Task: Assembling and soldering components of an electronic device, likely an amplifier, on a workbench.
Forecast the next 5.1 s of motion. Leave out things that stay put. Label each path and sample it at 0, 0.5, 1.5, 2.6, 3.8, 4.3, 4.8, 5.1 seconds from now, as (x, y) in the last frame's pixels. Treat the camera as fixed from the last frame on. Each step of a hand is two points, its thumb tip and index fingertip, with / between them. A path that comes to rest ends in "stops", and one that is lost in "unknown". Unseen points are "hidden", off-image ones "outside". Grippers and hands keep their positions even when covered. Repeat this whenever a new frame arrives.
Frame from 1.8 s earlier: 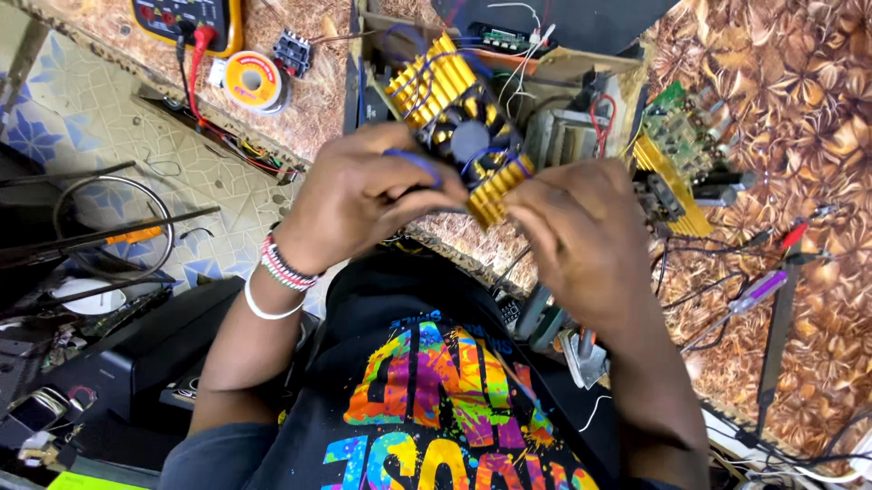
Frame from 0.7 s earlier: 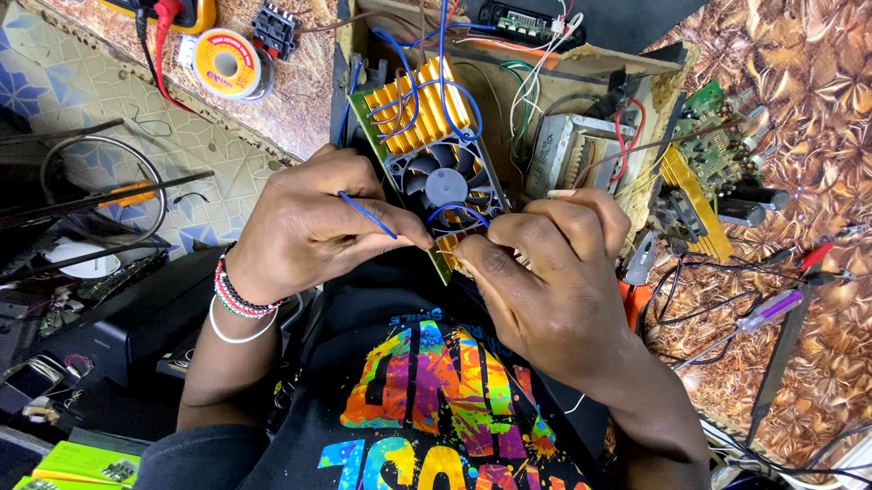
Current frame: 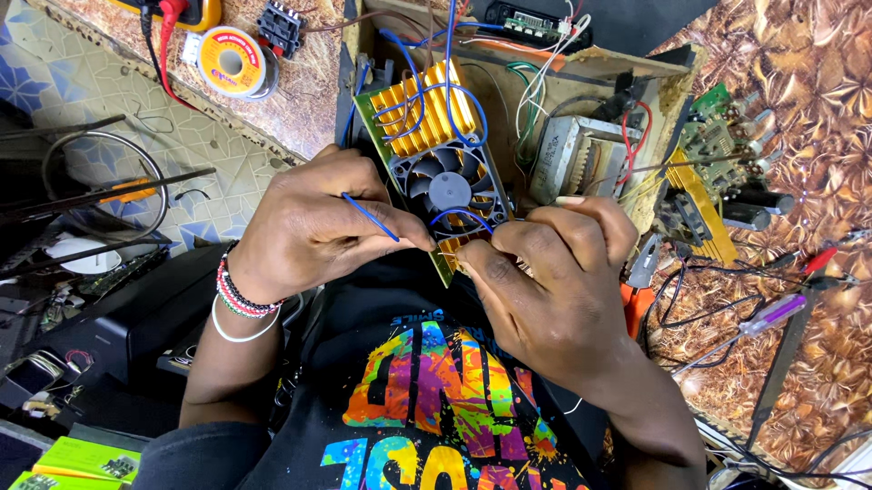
amplifier board with gold heatsink and fan: (435, 170) (437, 167) (472, 153) (410, 228) (429, 170) stops
left hand: (414, 243)/(427, 236) (415, 243)/(432, 234) (475, 254)/(480, 211) (292, 278)/(379, 270) (410, 277)/(405, 240) (418, 279)/(414, 248) stops
right hand: (467, 246)/(474, 257) (469, 247)/(474, 253) (526, 243)/(520, 216) (488, 384)/(488, 358) (477, 293)/(467, 288) (464, 277)/(464, 273) (468, 277)/(457, 275) (476, 282)/(458, 274)

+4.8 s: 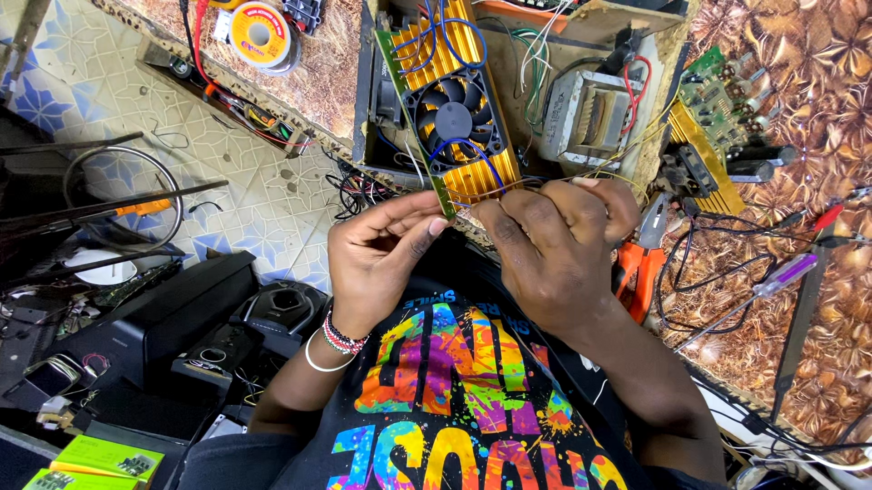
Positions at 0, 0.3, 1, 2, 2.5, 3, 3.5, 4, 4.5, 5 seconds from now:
solder spool with orange label: (259, 35) (259, 35) (259, 35) (259, 35) (259, 35) (259, 35) (252, 35) (375, 378) (415, 404) (460, 430)
left hand: (442, 226)/(435, 196) (442, 227)/(438, 198) (444, 226)/(438, 196) (436, 208)/(435, 203) (418, 212)/(421, 181) outside (284, 43)/outside (428, 390)/(426, 369) (457, 432)/(447, 414) (494, 459)/(493, 444)
right hand: (492, 203)/(480, 208) (499, 205)/(482, 206) (470, 196)/(463, 194) (440, 189)/(464, 193) (439, 199)/(450, 183) (476, 251)/(495, 251) (545, 291)/(533, 297) (456, 414)/(452, 393) (518, 483)/(507, 460) (534, 474)/(534, 472)

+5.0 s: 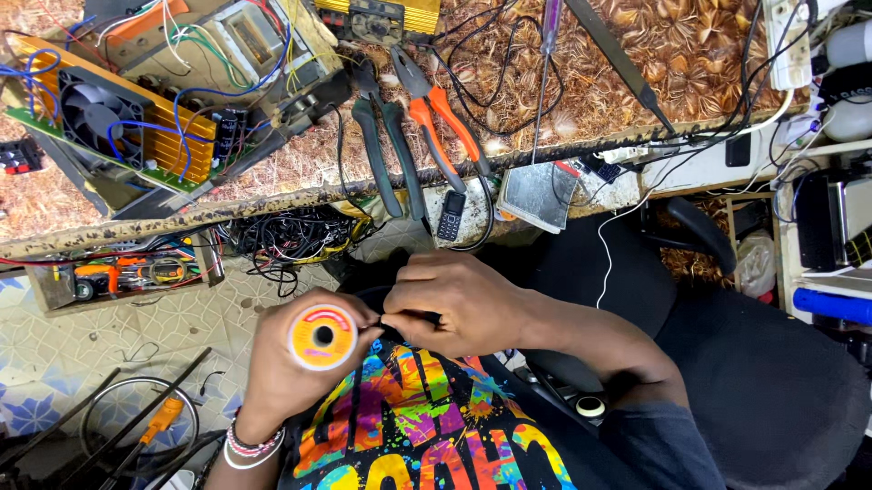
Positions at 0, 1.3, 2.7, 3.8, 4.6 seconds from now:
solder spool with orange label: (323, 336) (27, 337) (68, 145) (73, 145) (68, 155)
soldering iron with gray handle: hidden hidden (225, 250) (188, 237) (196, 246)
left hand: (380, 337)/(365, 326) (79, 302)/(47, 301) (107, 145)/(48, 116) (114, 147)/(56, 113) (102, 149)/(48, 128)

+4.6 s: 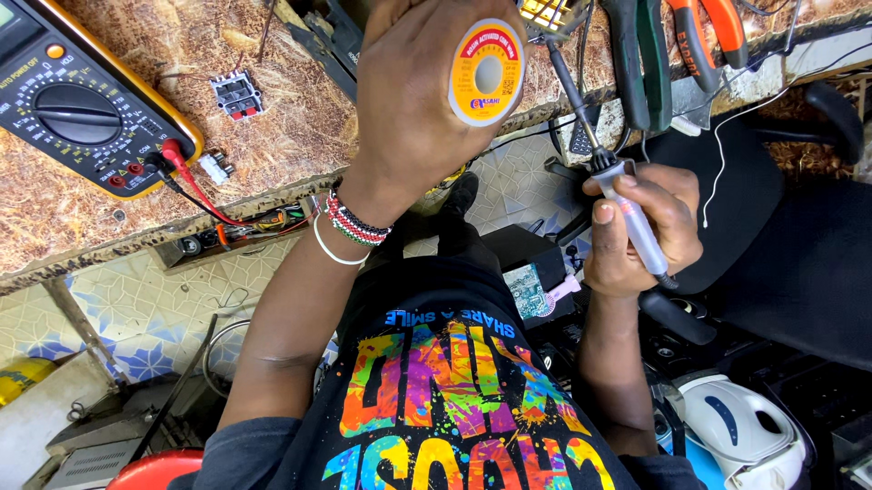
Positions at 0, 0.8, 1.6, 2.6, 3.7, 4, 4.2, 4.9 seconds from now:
solder spool with orange label: (488, 73) (499, 72) (504, 75) (471, 67) (481, 84) stops
soldering iron with gray handle: (613, 177) (616, 176) (621, 176) (644, 20) (619, 179) stops
left hand: (533, 60)/(514, 33) (539, 65)/(520, 26) (551, 62)/(529, 35) (542, 76)/(517, 47) (532, 77)/(506, 36) stops
right hand: (603, 202)/(618, 183) (607, 201)/(620, 180) (614, 207)/(631, 182) (575, 59)/(589, 71) (634, 211)/(624, 179) stops

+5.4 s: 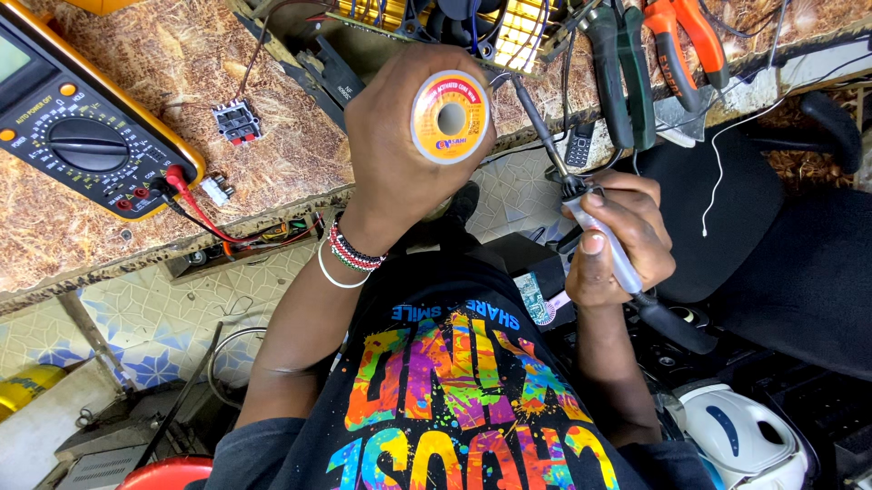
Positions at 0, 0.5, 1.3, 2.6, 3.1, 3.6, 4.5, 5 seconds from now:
soldering iron with gray handle: (578, 200) (569, 194) (571, 196) (572, 194) (573, 191) (572, 191) (574, 191) (597, 198)
left hand: (498, 108)/(473, 75) (495, 104)/(469, 75) (497, 103)/(469, 73) (493, 101)/(465, 72) (493, 101)/(466, 69) (498, 95)/(471, 66) (503, 88)/(474, 63) (511, 93)/(486, 70)
right hand: (592, 233)/(586, 202) (580, 230)/(576, 196) (581, 229)/(577, 197) (585, 231)/(581, 198) (585, 229)/(584, 194) (584, 227)/(581, 194) (588, 227)/(583, 195) (614, 236)/(608, 201)

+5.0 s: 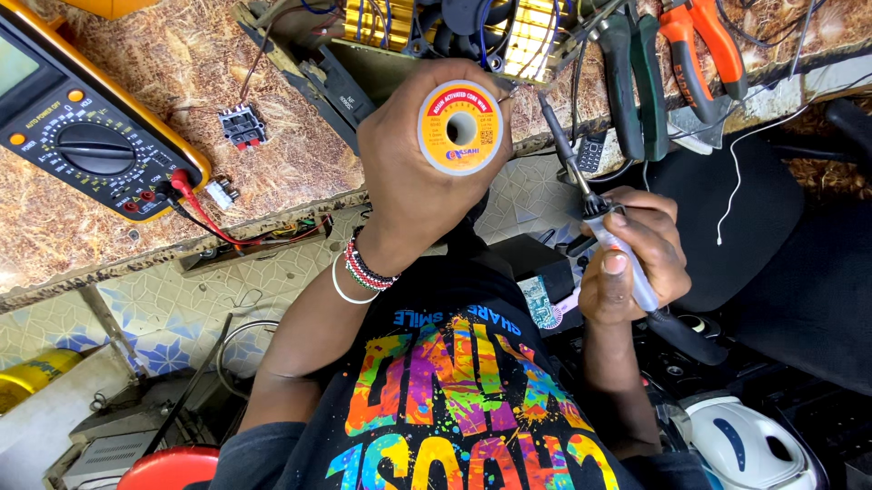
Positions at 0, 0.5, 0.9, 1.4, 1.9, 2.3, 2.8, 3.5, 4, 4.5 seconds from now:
solder spool with orange label: (461, 128) (470, 129) (470, 128) (470, 129) (468, 130) (466, 129) (447, 152) (267, 196) (236, 172) (304, 148)
soldering iron with gray handle: (599, 218) (597, 214) (601, 207) (605, 204) (606, 203) (599, 203) (652, 242) outside outside hidden
left hand: (511, 113)/(485, 90) (522, 110)/(495, 93) (519, 110)/(493, 93) (520, 111)/(493, 95) (520, 112)/(493, 95) (520, 112)/(493, 95) (504, 144)/(473, 121) (310, 144)/(252, 178) (271, 190)/(217, 206) (377, 196)/(395, 186)
right hand: (615, 258)/(611, 221) (612, 251)/(608, 215) (617, 247)/(611, 211) (622, 238)/(618, 206) (622, 237)/(618, 202) (616, 238)/(613, 204) (667, 279)/(670, 243) outside outside outside

